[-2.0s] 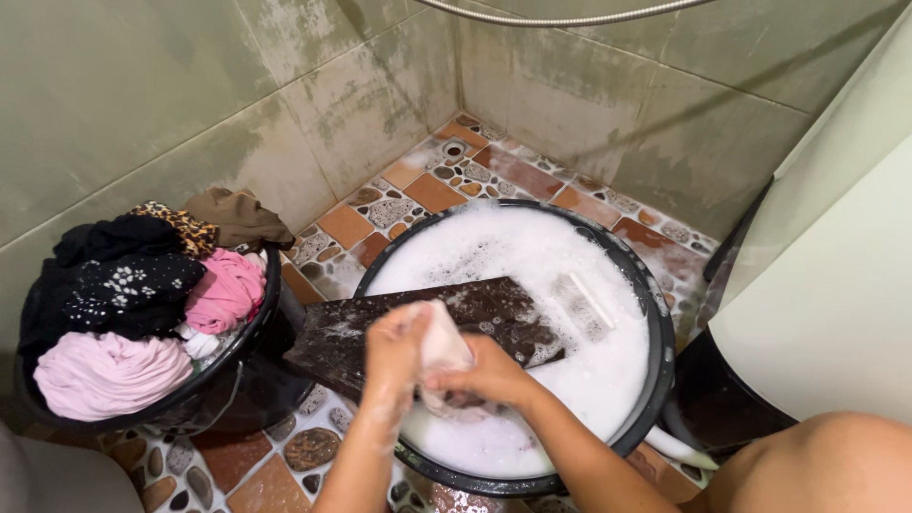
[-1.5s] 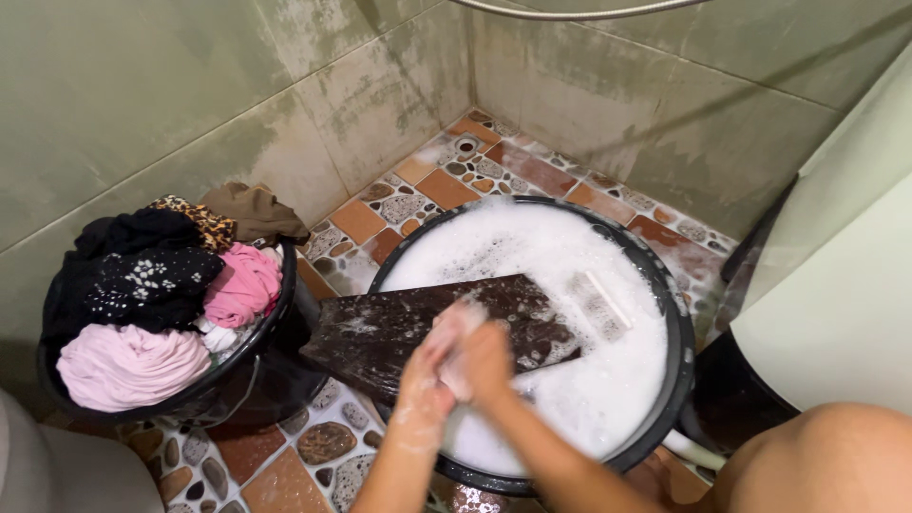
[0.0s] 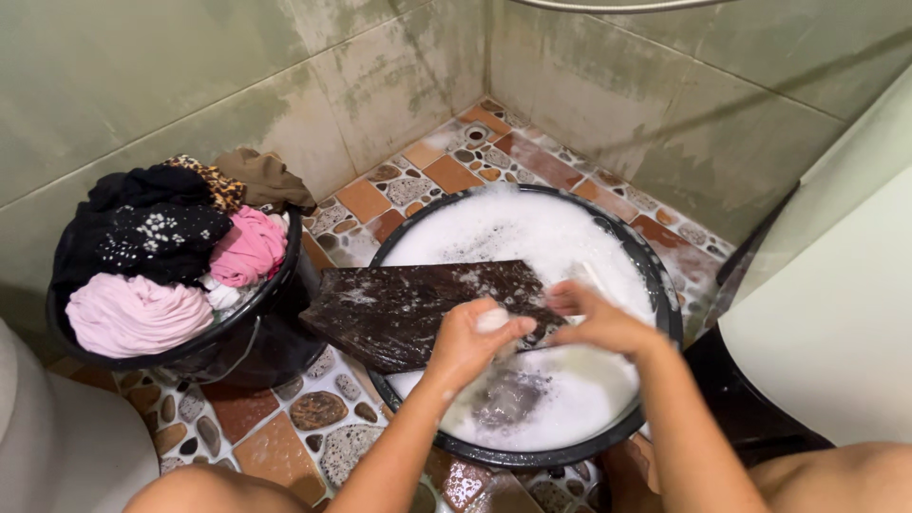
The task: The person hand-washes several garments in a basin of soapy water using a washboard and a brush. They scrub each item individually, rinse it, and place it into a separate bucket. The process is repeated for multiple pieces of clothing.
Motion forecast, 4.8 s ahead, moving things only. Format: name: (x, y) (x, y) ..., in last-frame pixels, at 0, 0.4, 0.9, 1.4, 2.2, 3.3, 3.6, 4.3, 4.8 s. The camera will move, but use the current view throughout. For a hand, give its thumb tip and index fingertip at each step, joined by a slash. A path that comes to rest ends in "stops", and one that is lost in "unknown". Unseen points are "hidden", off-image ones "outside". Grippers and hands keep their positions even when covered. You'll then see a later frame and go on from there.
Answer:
small pale cream-pink garment: (493, 322) (486, 338) (428, 334) (200, 271) (117, 271) stops
magenta underwear: hidden hidden hidden hidden hidden (530, 377) (525, 314) (506, 277) (475, 323)
left hand: (526, 332)/(509, 329) (498, 307)/(502, 299) (402, 265)/(413, 294) (136, 251)/(142, 259) (165, 296)/(128, 263) (504, 373)/(519, 357) (495, 303)/(495, 294) (444, 286)/(448, 266) (410, 321)/(403, 310)
right hand: (548, 336)/(544, 289) (477, 372)/(468, 356) (431, 348)/(434, 314) (226, 289)/(207, 252) (233, 310)/(190, 272) (521, 342)/(529, 346) (571, 293)/(575, 278) (584, 248)/(580, 228) (578, 297)/(597, 282)

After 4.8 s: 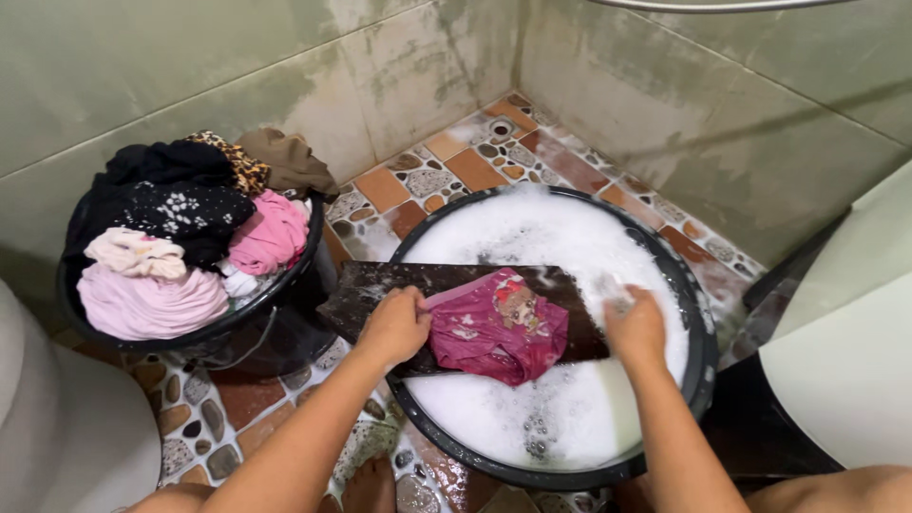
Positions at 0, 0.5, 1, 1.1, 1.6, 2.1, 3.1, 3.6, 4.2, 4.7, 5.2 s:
magenta underwear: (496, 328) (498, 326) (456, 342) (508, 325) (526, 332) (485, 337) (488, 336) (498, 331) (483, 290) (514, 260) (501, 322)
white scrub brush: (614, 295) (591, 320) (477, 284) (421, 303) (443, 297) (485, 277) (547, 282) (596, 296) (529, 335) (586, 313) (503, 302)
left hand: (430, 321)/(421, 308) (446, 315)/(437, 307) (417, 330)/(405, 330) (412, 330)/(402, 331) (411, 334)/(403, 332) (415, 327)/(403, 325) (411, 335)/(398, 332) (404, 332)/(400, 328) (458, 253)/(460, 252) (423, 259)/(433, 254) (446, 347)/(451, 343)
right hand: (602, 307)/(623, 292) (589, 316)/(639, 303) (469, 308)/(505, 274) (434, 330)/(455, 292) (447, 326)/(465, 296) (500, 276)/(505, 286) (532, 309)/(567, 284) (596, 322)/(620, 292) (548, 368)/(519, 326) (627, 348)/(595, 303) (500, 323)/(533, 298)

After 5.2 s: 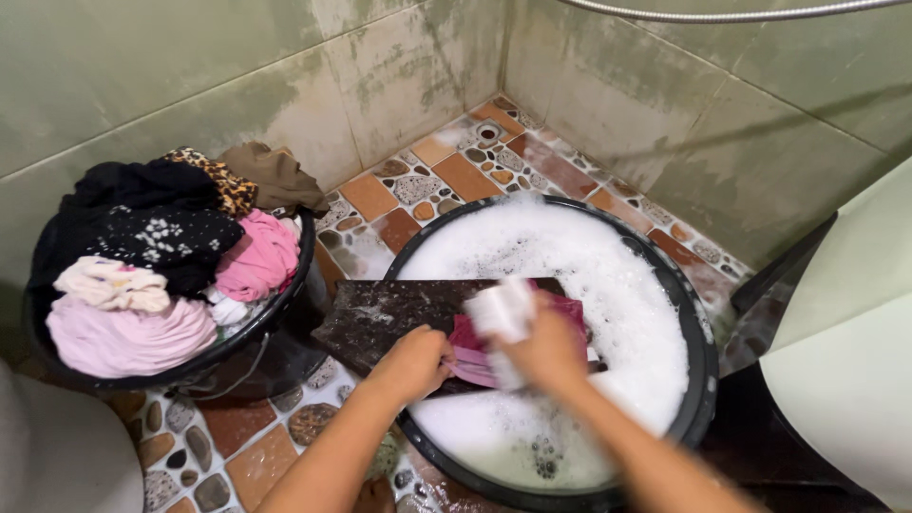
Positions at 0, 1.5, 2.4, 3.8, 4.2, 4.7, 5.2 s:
magenta underwear: (499, 342) (517, 341) (520, 330) (505, 322) (506, 284) (528, 309) (516, 302)
white scrub brush: (503, 325) (573, 273) (641, 321) (641, 321) hidden hidden hidden
left hand: (443, 369)/(448, 365) (427, 373)/(437, 369) (461, 328)/(468, 326) (496, 254)/(533, 284) (462, 264)/(474, 268) (468, 297)/(474, 320) (420, 244)/(446, 244)
right hand: (499, 343)/(531, 316) (564, 292)/(587, 264) (543, 331)/(571, 296) (520, 340)/(498, 314) (572, 314)/(563, 294) (624, 245)/(593, 254) (589, 278)/(574, 301)

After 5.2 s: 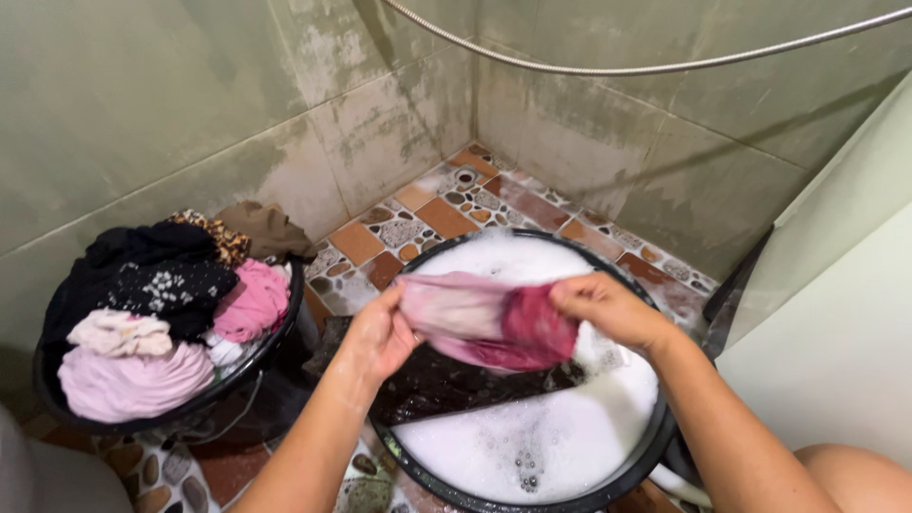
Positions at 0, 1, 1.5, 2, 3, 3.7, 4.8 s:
magenta underwear: (489, 323) (485, 359) (483, 358) (468, 364) (472, 351) (462, 366) (460, 313)
white scrub brush: hidden (593, 332) (580, 334) (551, 314) (531, 314) (484, 329) hidden
left hand: (399, 278)/(424, 277) (438, 361)/(436, 364) (421, 382)/(439, 366) (420, 384)/(418, 372) (429, 386)/(408, 382) (427, 394)/(410, 387) (416, 282)/(412, 285)
right hand: (548, 295)/(540, 318) (582, 338)/(604, 336) (562, 344)/(596, 332) (540, 339)/(575, 308) (539, 329)/(541, 297) (498, 356)/(502, 317) (497, 324)/(495, 308)

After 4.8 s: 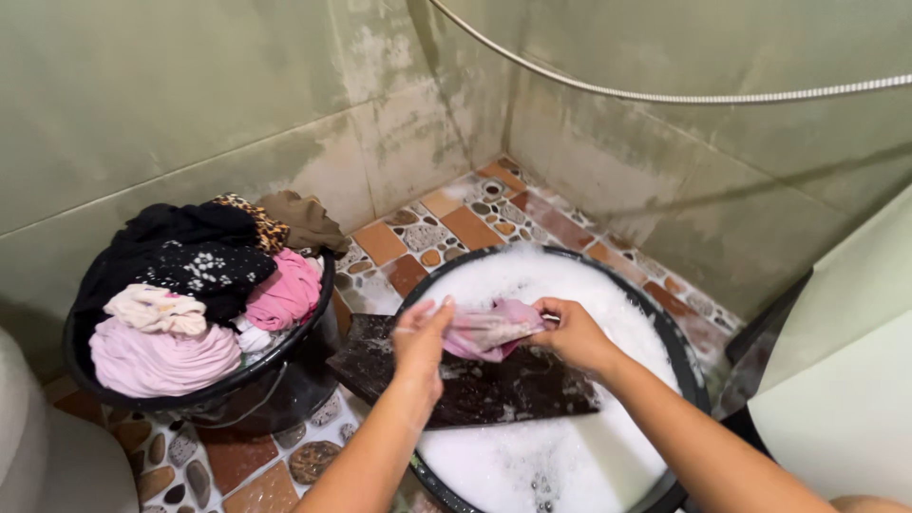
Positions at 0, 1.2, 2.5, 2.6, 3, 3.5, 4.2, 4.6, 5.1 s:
magenta underwear: (492, 329) (496, 330) (169, 287) (170, 291) stops
pale yellow underwear: hidden hidden hidden hidden hidden hidden (482, 273) (483, 263) (519, 300)
left hand: (450, 293)/(444, 295) (476, 252)/(487, 290) (250, 327)/(201, 306) (245, 323)/(187, 306) (356, 305)/(316, 254) (457, 387)/(444, 312) (476, 359)/(444, 299) (486, 287)/(481, 273) (451, 351)/(456, 331)
right hand: (524, 342)/(523, 326) (478, 353)/(484, 344) (218, 307)/(182, 270) (219, 310)/(187, 264) (466, 311)/(453, 276) (565, 316)/(586, 328) (481, 270)/(470, 266) (494, 238)/(484, 235) (553, 247)/(552, 253)

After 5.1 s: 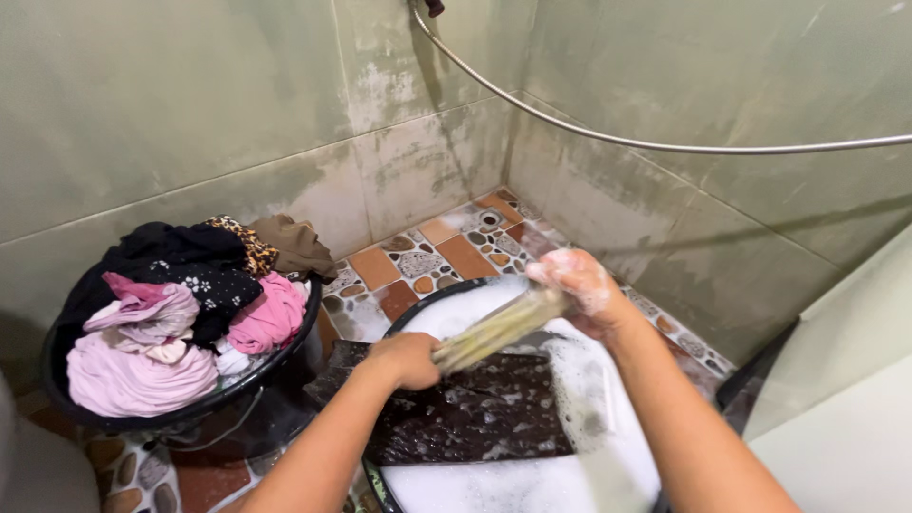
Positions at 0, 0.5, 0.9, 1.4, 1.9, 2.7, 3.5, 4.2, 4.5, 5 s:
pale yellow underwear: (499, 329) (547, 312) (551, 330) (494, 432) (493, 430) (484, 427) (480, 428) (492, 432) (485, 412) (489, 407)
white scrub brush: (594, 399) (594, 399) (594, 399) (594, 399) (608, 399) (542, 355) (475, 379) (569, 371) (503, 446) (542, 427)
left hand: (428, 376)/(436, 356) (470, 312)/(466, 298) (480, 339)/(472, 309) (426, 414)/(419, 389) (418, 411)/(410, 405) (403, 422)/(408, 425) (405, 423)/(406, 423) (407, 424)/(405, 429) (424, 400)/(418, 399) (467, 366)/(466, 354)
right hand: (533, 279)/(532, 284) (656, 302)/(661, 292) (693, 256)/(690, 247) (597, 367)/(612, 380) (592, 399)/(644, 396) (544, 385)/(560, 354) (498, 401)/(502, 383) (566, 382)/(588, 361) (504, 455)/(501, 416) (542, 438)/(549, 405)

